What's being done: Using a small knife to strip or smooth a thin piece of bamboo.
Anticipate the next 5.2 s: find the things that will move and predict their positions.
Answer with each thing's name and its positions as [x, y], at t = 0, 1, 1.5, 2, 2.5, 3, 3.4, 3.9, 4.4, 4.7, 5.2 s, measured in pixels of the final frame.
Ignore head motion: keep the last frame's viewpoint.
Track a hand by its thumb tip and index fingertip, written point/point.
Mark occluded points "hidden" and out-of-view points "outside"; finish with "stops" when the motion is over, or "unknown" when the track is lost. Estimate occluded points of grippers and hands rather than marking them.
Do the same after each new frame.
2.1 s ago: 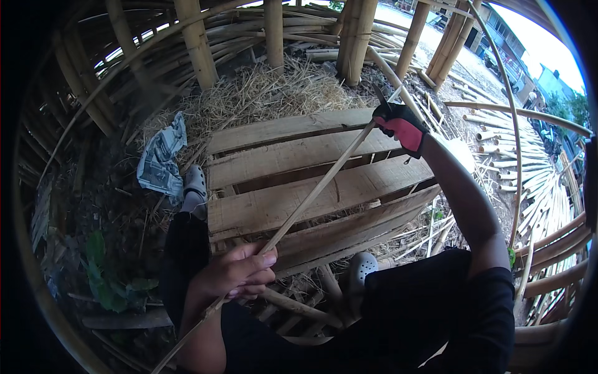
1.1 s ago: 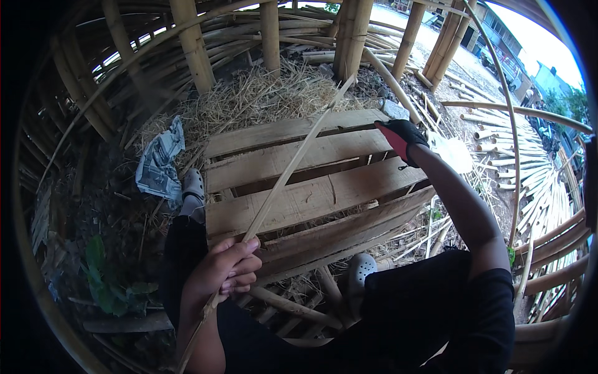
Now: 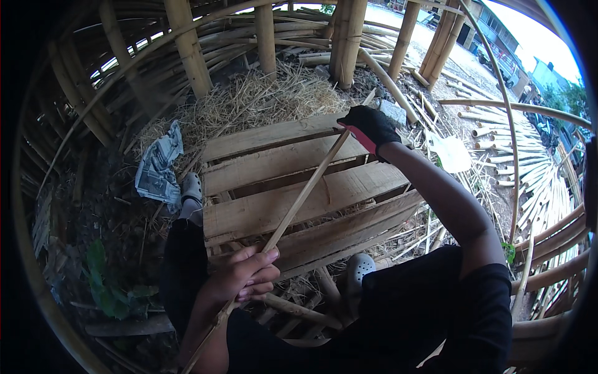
thin bamboo strip: [288, 219] [287, 198] [292, 202] [299, 208] [299, 208] [299, 216] [298, 203] [297, 200] [308, 210] [306, 212] [277, 196]
left hand: [275, 248]/[268, 261] [274, 214]/[276, 225] [283, 231]/[281, 234] [288, 242]/[285, 242] [292, 249]/[287, 245] [284, 267]/[281, 256] [271, 259]/[269, 247] [277, 256]/[274, 242] [275, 270]/[274, 252] [272, 274]/[271, 256] [250, 266]/[251, 248]
right hand: [338, 122]/[348, 118] [312, 143]/[323, 140] [341, 142]/[343, 141] [341, 158]/[348, 159] [344, 152]/[349, 149] [350, 154]/[350, 147] [347, 150]/[343, 142] [332, 148]/[342, 147] [376, 143]/[366, 144] [400, 117]/[391, 129] [433, 96]/[427, 111]

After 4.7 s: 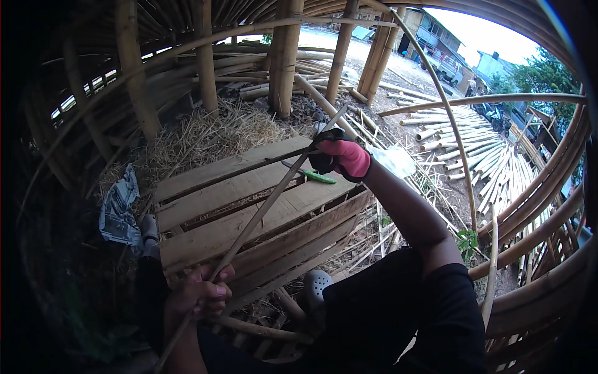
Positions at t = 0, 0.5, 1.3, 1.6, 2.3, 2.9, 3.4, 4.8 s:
thin bamboo strip: [243, 235] [217, 223] [193, 223] [204, 232] [229, 244] [230, 247] [200, 240] [218, 250]
small green-handled knife: [309, 174] [309, 174] [309, 174] [305, 170] [253, 195] hidden hidden [226, 234]
left hand: [222, 290]/[219, 276] [202, 285]/[201, 270] [187, 258]/[192, 253] [186, 246]/[203, 257] [212, 254]/[225, 269] [217, 254]/[234, 262] [190, 251]/[202, 259] [207, 256]/[218, 267]
right hand: [321, 138]/[314, 151] [356, 112]/[351, 128] [295, 150]/[305, 156] [302, 177]/[316, 173] [267, 197]/[258, 187] [255, 218]/[245, 209] [262, 201]/[254, 185] [250, 245]/[234, 233]

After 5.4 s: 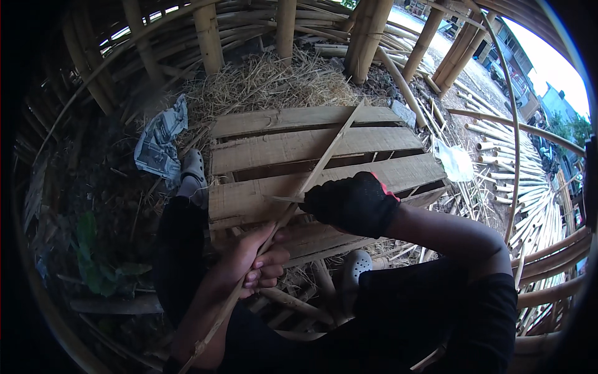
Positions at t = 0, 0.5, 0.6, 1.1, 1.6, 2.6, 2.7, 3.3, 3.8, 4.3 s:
thin bamboo strip: [287, 215] [288, 214] [284, 210] [285, 213] [287, 216] [292, 215] [296, 215] [298, 212] [302, 217] [303, 216]
small green-handled knife: [301, 200] [306, 196] [308, 181] [315, 170] [324, 161] [345, 141] [347, 142] [356, 138] [351, 149] [357, 141]
left hand: [271, 216]/[278, 238] [273, 220]/[280, 243] [271, 213]/[278, 237] [271, 215]/[278, 239] [274, 217]/[279, 239] [276, 220]/[282, 242] [281, 221]/[287, 244] [282, 218]/[286, 241] [284, 224]/[288, 246] [286, 221]/[290, 245]
right hand: [322, 205]/[313, 197] [327, 204]/[316, 195] [325, 194]/[314, 185] [330, 178]/[322, 170] [338, 169]/[331, 162] [357, 147]/[352, 141] [357, 147]/[352, 143] [367, 141]/[360, 138] [364, 147]/[359, 144] [368, 146]/[366, 144]

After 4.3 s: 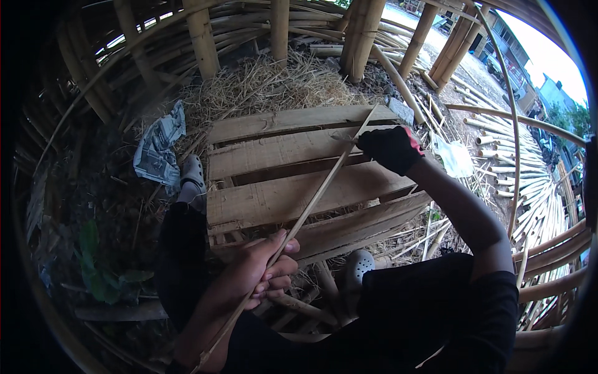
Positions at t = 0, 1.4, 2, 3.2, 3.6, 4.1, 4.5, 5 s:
thin bamboo strip: [302, 219] [302, 223] [303, 224] [288, 233] [292, 237] [286, 234] [284, 236] [297, 222]
small green-handled knife: [355, 140] [327, 193] [340, 170] [304, 181] [293, 168] [289, 170] [286, 173] [295, 164]
left hand: [285, 224]/[290, 248] [290, 224]/[298, 250] [291, 226]/[303, 247] [301, 219]/[307, 225] [306, 214]/[309, 222] [302, 219]/[307, 216] [286, 205]/[302, 222] [296, 216]/[299, 237]
right hand: [367, 144]/[364, 142] [350, 190]/[344, 185] [340, 184]/[352, 170] [284, 204]/[327, 184] [270, 200]/[312, 168] [267, 200]/[309, 173] [264, 195]/[309, 176] [270, 188]/[317, 169]

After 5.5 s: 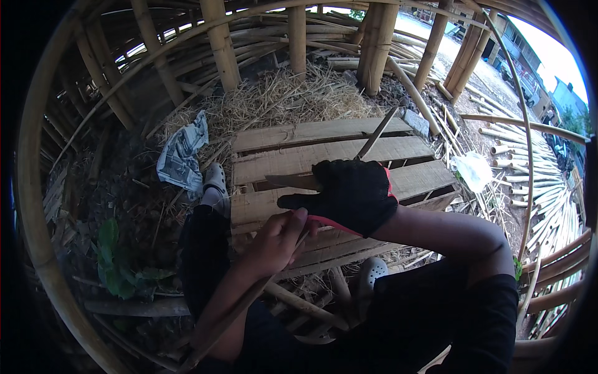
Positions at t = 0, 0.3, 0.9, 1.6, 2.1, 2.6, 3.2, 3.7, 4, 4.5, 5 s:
thin bamboo strip: [303, 236] [306, 238] [311, 239] [316, 240] [313, 246] [318, 251] [329, 250] [334, 247] [333, 240] [328, 228] [326, 227]
small green-handled knife: [311, 183] [306, 186] [296, 188] [289, 185] [291, 185] [284, 179] [269, 180] [326, 126] [361, 137] [359, 193] [363, 184]
left hand: [300, 206]/[312, 233] [308, 215]/[312, 240] [313, 219]/[321, 220] [322, 228]/[323, 221] [308, 211]/[313, 203] [308, 211]/[313, 207] [311, 217]/[321, 205] [333, 241]/[319, 239] [337, 259]/[331, 255] [314, 237]/[315, 258] [313, 233]/[313, 255]
right hand: [293, 210]/[324, 174] [294, 216]/[323, 179] [285, 204]/[322, 193] [305, 204]/[286, 180] [304, 207]/[286, 160] [291, 171]/[301, 200] [307, 215]/[268, 180] [332, 132]/[341, 161] [364, 151]/[358, 153] [363, 204]/[352, 200] [366, 198]/[372, 191]

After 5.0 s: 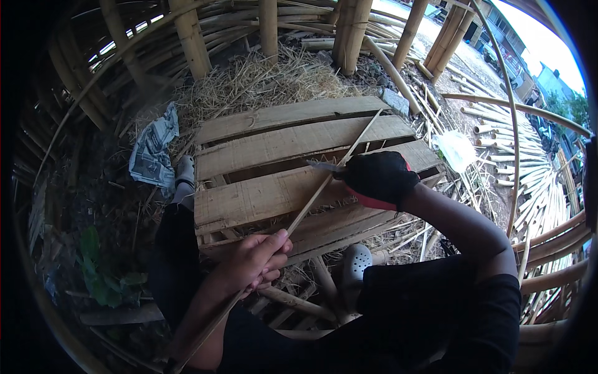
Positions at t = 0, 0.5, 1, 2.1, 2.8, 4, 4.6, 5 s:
small green-handled knife: [338, 169] [342, 162] [335, 178] [333, 192] [344, 162] [340, 186] [347, 159] [350, 157]
left hand: [284, 227]/[286, 251] [287, 225]/[287, 250] [288, 226]/[287, 250] [291, 224]/[289, 249] [288, 225]/[289, 250] [298, 225]/[300, 249] [293, 221]/[293, 245] [293, 220]/[296, 244]
right hand: [342, 184]/[349, 176] [345, 179]/[352, 176] [344, 181]/[347, 176] [346, 185]/[351, 179] [343, 180]/[354, 175] [349, 186]/[359, 182] [345, 172]/[356, 170] [346, 172]/[354, 168]

